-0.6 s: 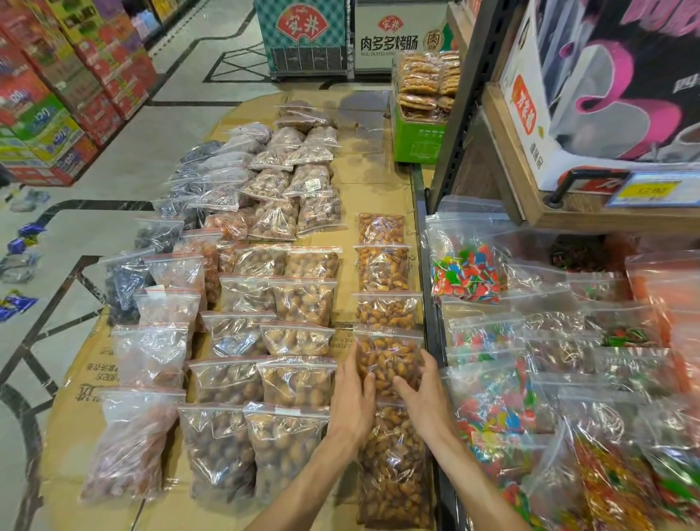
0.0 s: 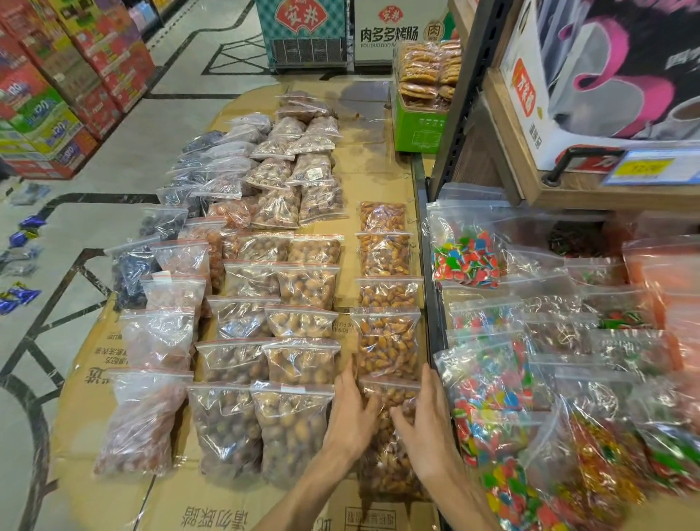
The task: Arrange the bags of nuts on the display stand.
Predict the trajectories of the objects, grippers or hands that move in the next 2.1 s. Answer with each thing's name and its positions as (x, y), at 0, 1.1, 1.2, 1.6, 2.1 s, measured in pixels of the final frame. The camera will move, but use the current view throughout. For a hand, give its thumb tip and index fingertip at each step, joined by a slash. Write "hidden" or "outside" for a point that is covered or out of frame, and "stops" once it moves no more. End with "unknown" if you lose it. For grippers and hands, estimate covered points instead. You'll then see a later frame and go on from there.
clear zip bag of almonds: (388, 436) (391, 390) (391, 390) (391, 393) (393, 403)
left hand: (376, 388)/(351, 343) (378, 398)/(353, 355) (376, 397)/(354, 354) (381, 397)/(351, 354) (378, 427)/(370, 377)
right hand: (392, 403)/(432, 362) (395, 408)/(423, 368) (397, 407)/(423, 367) (396, 409)/(424, 364) (390, 422)/(429, 372)

